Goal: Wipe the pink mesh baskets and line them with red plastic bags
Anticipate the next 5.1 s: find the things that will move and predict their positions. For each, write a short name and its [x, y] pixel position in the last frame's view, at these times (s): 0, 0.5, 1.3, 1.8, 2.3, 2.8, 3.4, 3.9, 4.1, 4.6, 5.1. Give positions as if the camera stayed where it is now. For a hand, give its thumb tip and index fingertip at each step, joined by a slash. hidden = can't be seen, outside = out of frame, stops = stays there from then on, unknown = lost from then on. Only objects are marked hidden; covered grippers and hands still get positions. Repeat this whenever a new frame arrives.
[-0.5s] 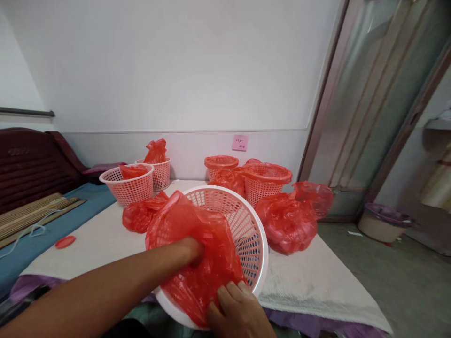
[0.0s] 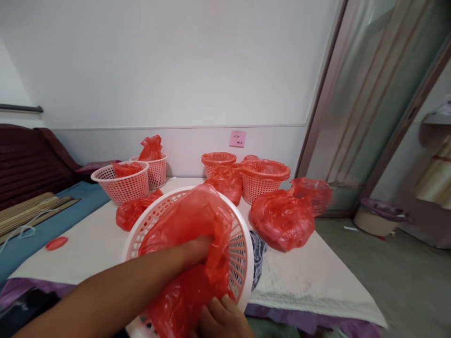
pink mesh basket: [189, 266] [191, 262] [194, 251] [198, 261] [197, 262] [194, 261] [187, 240] [189, 231] [189, 234] [187, 244] [190, 245]
red plastic bag: [189, 260] [191, 261] [196, 242] [201, 248] [195, 245] [192, 246] [188, 217] [190, 218] [191, 221] [188, 226] [191, 231]
right hand: [192, 316]/[202, 329] [208, 296]/[212, 317] [250, 284]/[235, 270] [260, 237]/[263, 228] [249, 235]/[246, 225] [243, 230]/[243, 222] [230, 208]/[230, 204] [232, 206]/[233, 209] [237, 210]/[239, 217] [244, 224]/[245, 227] [252, 213]/[251, 212]

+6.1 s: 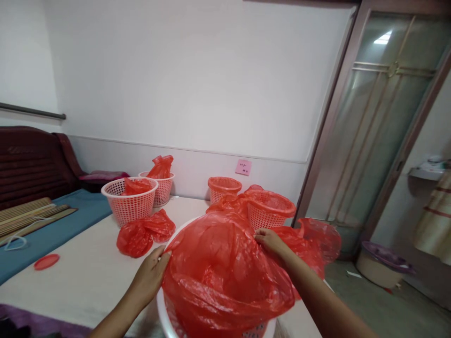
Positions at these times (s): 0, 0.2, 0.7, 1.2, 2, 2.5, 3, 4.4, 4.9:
pink mesh basket: [215, 286] [214, 286] [217, 288] [214, 286] [215, 279] [218, 278] [222, 279] [219, 274] [212, 273]
red plastic bag: [223, 274] [226, 276] [222, 280] [219, 275] [222, 270] [224, 272] [224, 273] [221, 258] [214, 250]
left hand: [173, 248]/[174, 257] [175, 249]/[176, 258] [177, 250]/[180, 255] [194, 222]/[188, 221] unknown
right hand: [256, 238]/[256, 241] [267, 231]/[265, 232] [245, 237]/[242, 232] [244, 234]/[236, 223] [247, 235]/[238, 225] [247, 233]/[243, 235] [247, 232]/[244, 235] [252, 235]/[252, 242] [263, 246]/[260, 253]

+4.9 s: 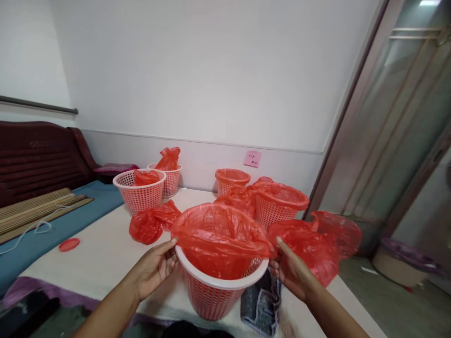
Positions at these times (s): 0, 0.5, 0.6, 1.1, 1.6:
red plastic bag: [221, 240] [220, 241] [219, 242] [221, 243] [221, 251]
left hand: [177, 240]/[178, 237] [173, 248]/[172, 246] [170, 251]/[170, 249] [179, 270]/[179, 265] [187, 289]/[186, 281]
right hand: [272, 238]/[269, 245] [269, 250]/[273, 255] [271, 253]/[276, 257] [269, 264]/[273, 270] [268, 277]/[268, 277]

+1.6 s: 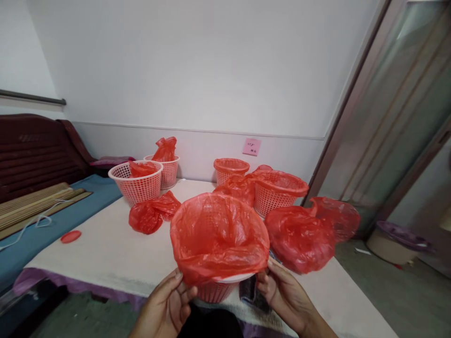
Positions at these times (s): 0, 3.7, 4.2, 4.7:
pink mesh basket: [218, 249] [205, 239] [213, 235] [221, 231]
red plastic bag: [219, 238] [201, 228] [211, 228] [221, 227]
left hand: [185, 275]/[185, 267] [194, 268]/[193, 261] unknown
right hand: [265, 261]/[265, 261] [261, 286]/[261, 267] [271, 289]/[265, 282] [269, 288]/[266, 281]

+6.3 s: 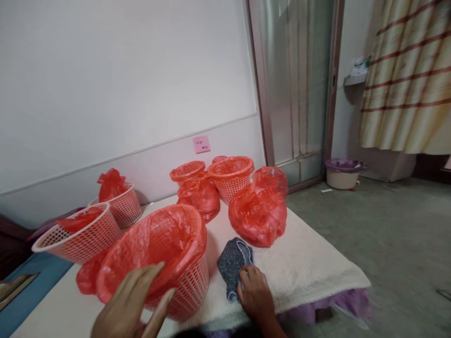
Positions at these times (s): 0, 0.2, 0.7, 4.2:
pink mesh basket: hidden [160, 264] [161, 261] [131, 283]
red plastic bag: hidden [153, 254] [154, 252] [131, 270]

